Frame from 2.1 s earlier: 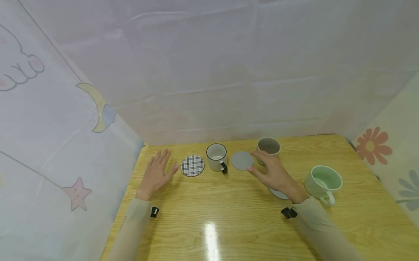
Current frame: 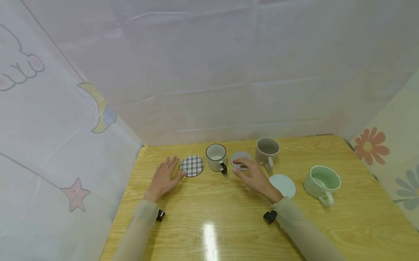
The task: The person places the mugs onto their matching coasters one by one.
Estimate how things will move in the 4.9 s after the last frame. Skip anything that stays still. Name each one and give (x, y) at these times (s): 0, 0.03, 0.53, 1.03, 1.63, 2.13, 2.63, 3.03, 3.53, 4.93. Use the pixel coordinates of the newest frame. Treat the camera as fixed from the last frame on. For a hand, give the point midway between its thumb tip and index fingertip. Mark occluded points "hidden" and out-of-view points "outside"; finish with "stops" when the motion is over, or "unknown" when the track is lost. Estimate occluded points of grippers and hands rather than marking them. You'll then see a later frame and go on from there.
right hand: (237, 167) (237, 167) (236, 168) (234, 166) (232, 165) (231, 167) (229, 168) (228, 168) (227, 169) (220, 173)

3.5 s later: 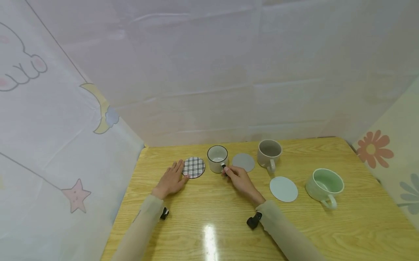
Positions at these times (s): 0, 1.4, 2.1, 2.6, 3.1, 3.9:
white mug with black rim and handle: (218, 159) (217, 159) (216, 159) (213, 159) (211, 158) (207, 158)
right hand: (228, 171) (222, 175) (218, 175) (215, 176) (213, 175) (208, 175)

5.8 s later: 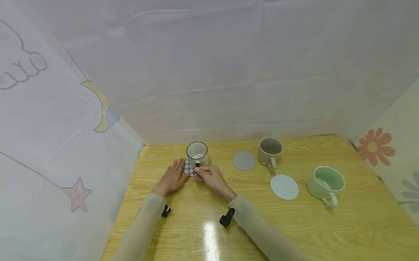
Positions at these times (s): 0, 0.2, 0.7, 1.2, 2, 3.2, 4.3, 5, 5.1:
right hand: (198, 172) (198, 171) (195, 172) (194, 174) (191, 174) stops

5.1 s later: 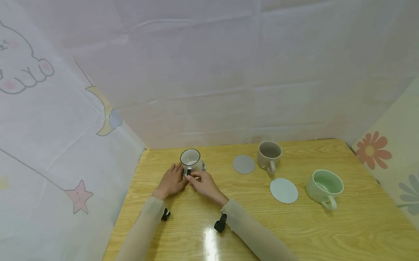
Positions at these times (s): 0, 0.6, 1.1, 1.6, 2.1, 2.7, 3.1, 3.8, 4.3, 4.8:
left hand: (190, 171) (185, 169) (182, 166) (181, 163) (187, 162) (193, 160) (196, 159) (202, 159) (209, 159) (217, 159)
right hand: (190, 178) (193, 178) (199, 175) (206, 175) (214, 173) (223, 172) (231, 170) (245, 166) (256, 164) (266, 165)

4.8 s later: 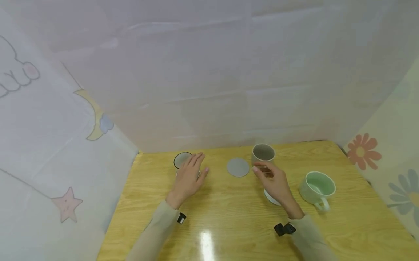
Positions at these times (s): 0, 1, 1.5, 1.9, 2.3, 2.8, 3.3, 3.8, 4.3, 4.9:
left hand: (211, 162) (220, 162) (225, 162) (227, 163) (228, 164) (231, 164) (231, 164) (233, 164) (235, 166) (236, 167)
right hand: (259, 167) (272, 167) (275, 168) (275, 170) (273, 171) (270, 171) stops

